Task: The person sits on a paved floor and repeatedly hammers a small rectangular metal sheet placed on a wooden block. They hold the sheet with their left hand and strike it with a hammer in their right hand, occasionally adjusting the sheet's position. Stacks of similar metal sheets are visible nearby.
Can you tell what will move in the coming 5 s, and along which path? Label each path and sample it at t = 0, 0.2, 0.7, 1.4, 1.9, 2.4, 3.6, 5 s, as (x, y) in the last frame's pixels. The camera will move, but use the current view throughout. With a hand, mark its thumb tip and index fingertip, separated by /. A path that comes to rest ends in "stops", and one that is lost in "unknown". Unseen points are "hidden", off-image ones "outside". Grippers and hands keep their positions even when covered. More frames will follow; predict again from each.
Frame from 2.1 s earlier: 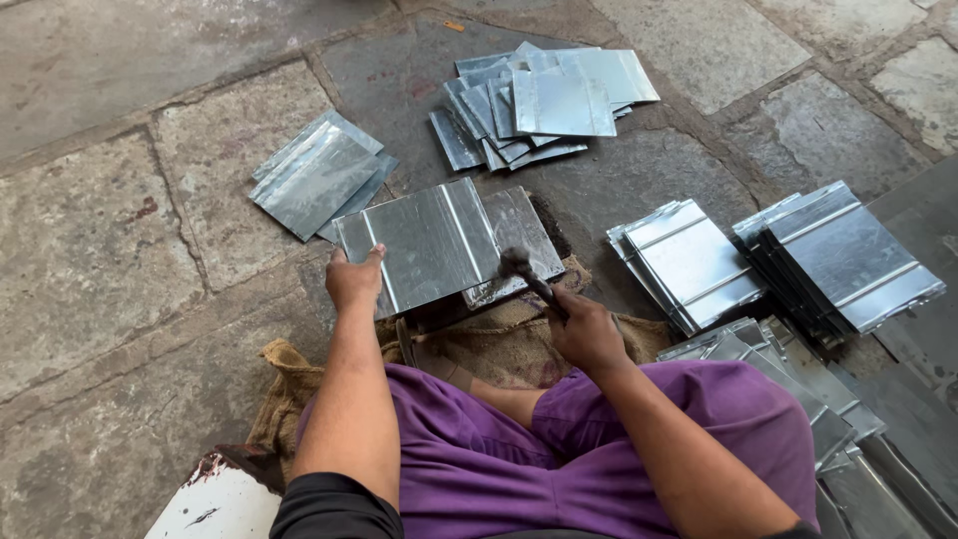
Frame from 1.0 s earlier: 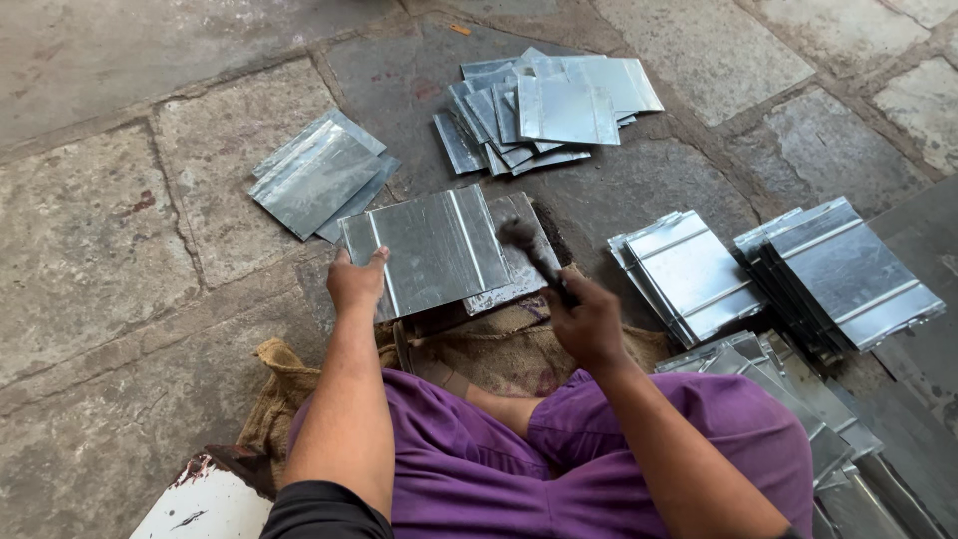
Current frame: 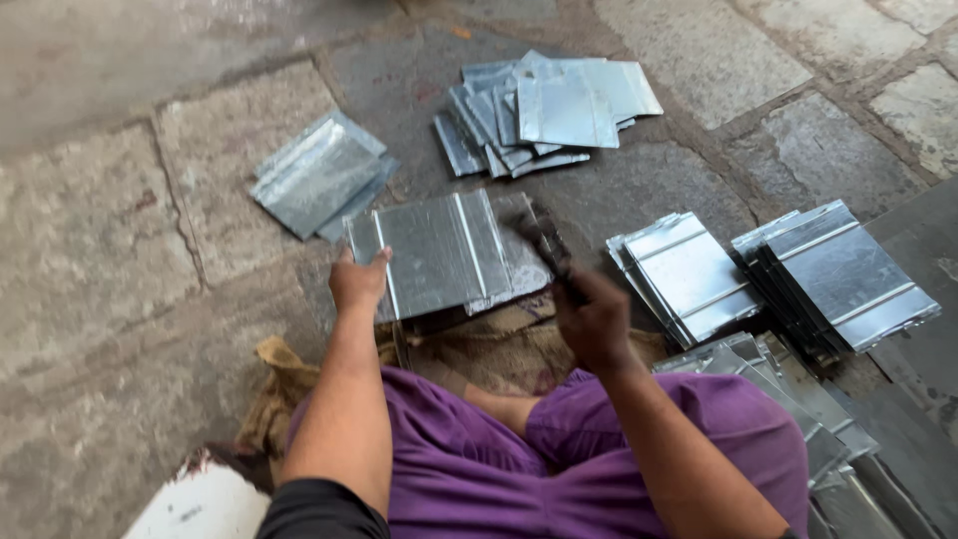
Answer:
dark metal hammer: (555, 259) (592, 260) (595, 268) (536, 266) (540, 263) (541, 260) (583, 222) (562, 227)
left hand: (390, 248)/(340, 245) (390, 246)/(344, 249) (396, 250)/(363, 250) (392, 245)/(364, 242) (391, 245)/(366, 243) (393, 244)/(353, 239) (391, 251)/(367, 250) (397, 258)/(370, 255)
right hand: (552, 282)/(554, 270) (578, 279)/(588, 257) (582, 282)/(590, 265) (540, 288)/(550, 266) (544, 286)/(551, 267) (542, 279)/(548, 268) (575, 255)/(584, 236) (563, 259)/(568, 248)

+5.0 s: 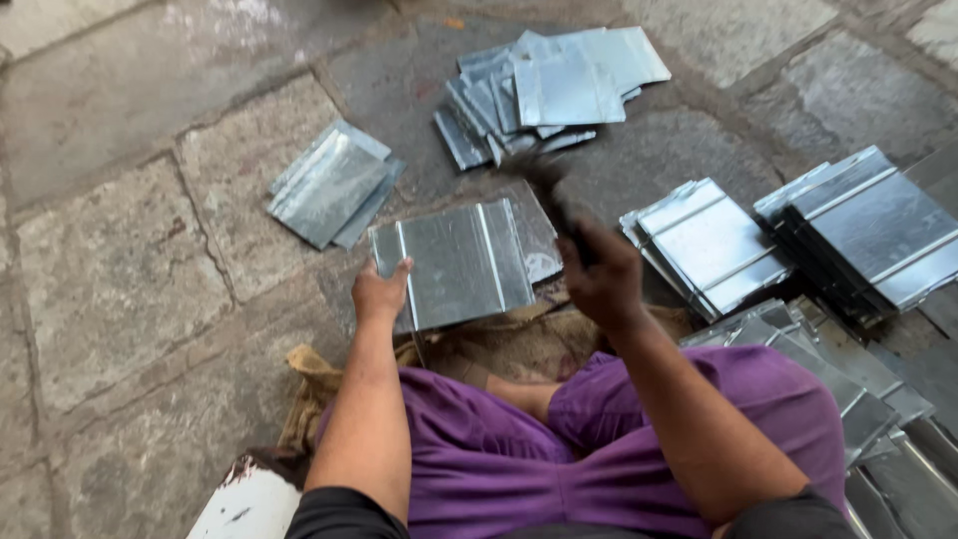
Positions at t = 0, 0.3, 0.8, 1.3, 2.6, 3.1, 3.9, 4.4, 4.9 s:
ridged rectangular metal sheet: (452, 266) (451, 266) (449, 267) (451, 268) (452, 273) (468, 279) stops
dark metal hammer: (560, 211) (540, 244) (539, 239) (538, 231) (550, 238) (890, 148) (856, 167) (671, 85) (563, 194)
left hand: (410, 262)/(386, 261) (409, 258)/(375, 261) (406, 265)/(381, 268) (407, 261)/(385, 265) (416, 266)/(368, 258) (429, 269)/(379, 247) (437, 261)/(392, 245) stops
right hand: (565, 244)/(569, 232) (542, 263)/(549, 257) (542, 255)/(549, 242) (543, 253)/(549, 245) (551, 257)/(559, 250) (730, 222)/(719, 199) (709, 200)/(683, 203) (669, 163)/(657, 182) (580, 229)/(579, 233)

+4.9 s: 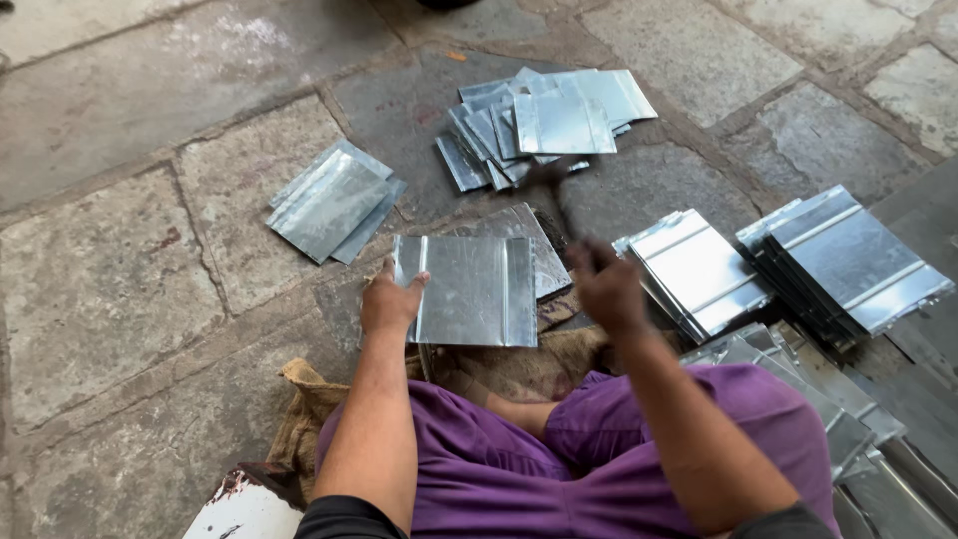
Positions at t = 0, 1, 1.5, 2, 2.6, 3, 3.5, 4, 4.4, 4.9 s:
dark metal hammer: (564, 219) (649, 232) (840, 190) (706, 130) (605, 171) (543, 272) (784, 270) (887, 177) (567, 246) (537, 291)
left hand: (429, 274)/(384, 257) (432, 274)/(390, 261) (433, 271)/(399, 268) (431, 271)/(407, 277) (428, 266)/(406, 277) (429, 264)/(400, 268) (425, 268)/(408, 274) (423, 269)/(407, 273) (422, 269)/(401, 271) (422, 270)/(411, 280)
right hand: (580, 253)/(577, 257) (573, 270)/(583, 250) (707, 228)/(715, 198) (676, 214)/(680, 195) (612, 234)/(618, 214) (557, 297)/(562, 282) (648, 275)/(648, 256) (753, 239)/(773, 196) (580, 294)/(583, 277) (572, 303)/(577, 285)

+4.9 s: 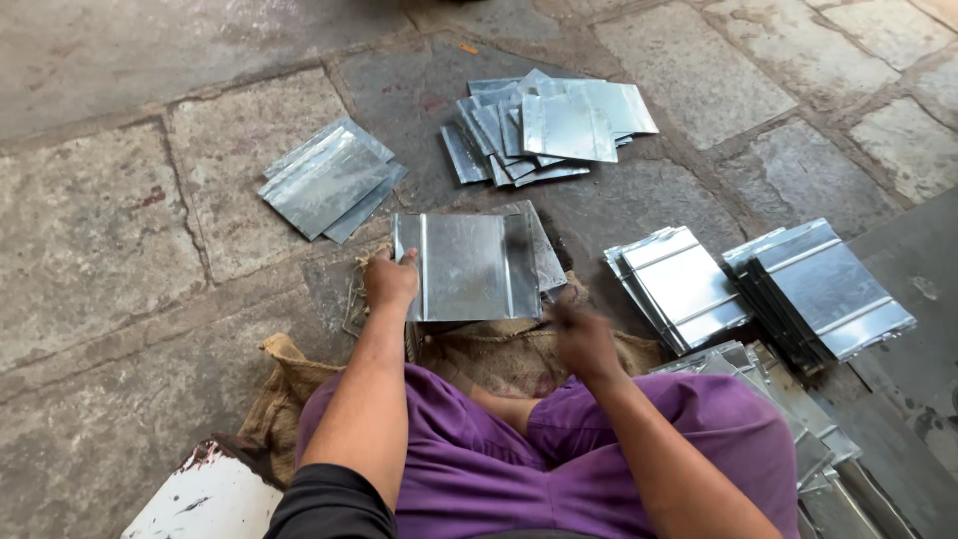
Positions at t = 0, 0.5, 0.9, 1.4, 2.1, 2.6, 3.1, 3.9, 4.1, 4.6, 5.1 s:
ridged rectangular metal sheet: (467, 268) (469, 271) (463, 263) (463, 262) (460, 256) (465, 258) (459, 255) (455, 251) stops
dark metal hammer: (531, 284) (848, 289) (626, 202) (550, 261) (576, 236) (539, 297) (830, 313) (533, 298) (598, 224) (551, 279) (596, 286)
left hand: (414, 252)/(400, 262) (415, 253)/(403, 264) (407, 248)/(396, 261) (407, 244)/(397, 254) (401, 247)/(387, 249) (406, 251)/(398, 259) (400, 248)/(395, 259) (396, 247)/(393, 260) (391, 246)/(390, 259) stops
right hand: (564, 299)/(570, 283) (635, 283)/(649, 265) (629, 262)/(628, 264) (567, 302)/(572, 295) (592, 288)/(588, 289) (574, 324)/(577, 320) (631, 300)/(629, 288) (560, 328)/(563, 318) (606, 291)/(611, 295) (564, 323)/(565, 322) (589, 316)/(587, 304)

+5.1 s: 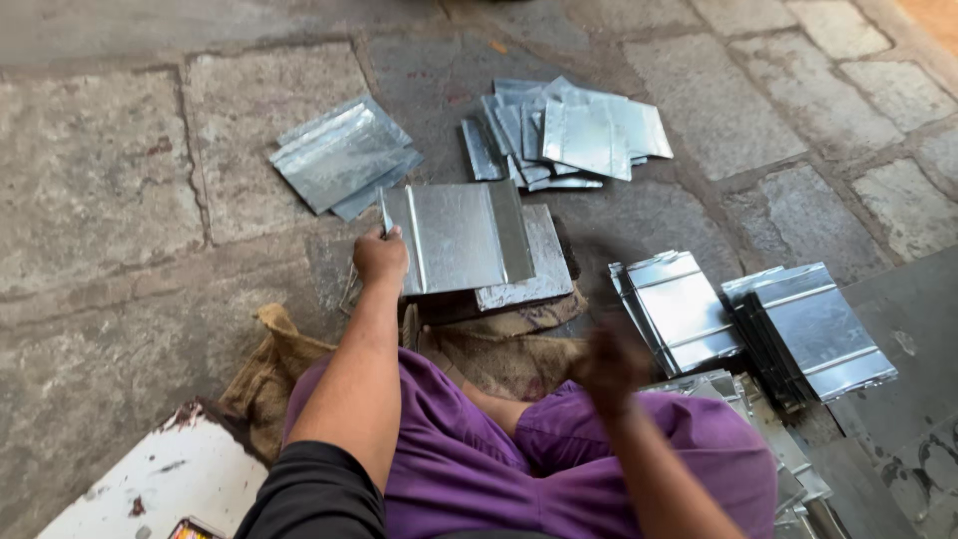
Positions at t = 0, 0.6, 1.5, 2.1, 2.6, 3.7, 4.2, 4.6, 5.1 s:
ridged rectangular metal sheet: (457, 237) (457, 236) (448, 228) (495, 243) (456, 255) (452, 238) (450, 241) (453, 241) (459, 243)
dark metal hammer: (603, 292) (698, 335) (564, 309) (621, 326) (593, 293) (551, 293) (832, 337) (621, 260) (553, 295)
left hand: (395, 226)/(395, 240) (396, 225)/(397, 234) (397, 226)/(386, 229) (405, 243)/(402, 218) (392, 241)/(386, 253) (424, 237)/(386, 240) (423, 239)/(380, 244) (423, 240)/(382, 245) (428, 236)/(390, 243)
right hand: (593, 320)/(592, 308) (573, 331)/(579, 313) (568, 344)/(563, 349) (601, 331)/(602, 339) (581, 341)/(584, 327) (556, 317)/(557, 296) (680, 309)/(697, 285) (609, 297)/(611, 288) (551, 322)/(555, 309)

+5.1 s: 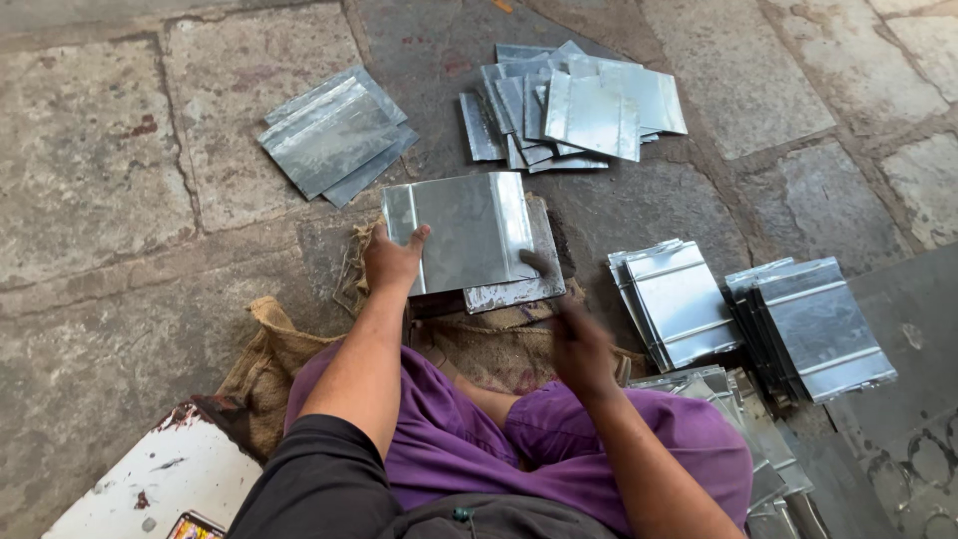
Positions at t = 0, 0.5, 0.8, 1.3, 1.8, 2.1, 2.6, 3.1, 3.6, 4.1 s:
ridged rectangular metal sheet: (460, 234) (460, 236) (459, 242) (457, 246) (461, 249) (462, 247) (465, 247) (465, 253) stops
dark metal hammer: (552, 293) (758, 362) (595, 260) (539, 306) (694, 343) (606, 251) (542, 300) (698, 336) (803, 290) (628, 238)
right hand: (550, 320)/(554, 307) (676, 347)/(675, 315) (592, 298)/(591, 300) (555, 330)/(554, 327) (630, 341)/(620, 335) (607, 297)/(598, 293) (559, 327)/(557, 322) (620, 326)/(616, 308) (711, 316)/(709, 291) (621, 284)/(627, 278)

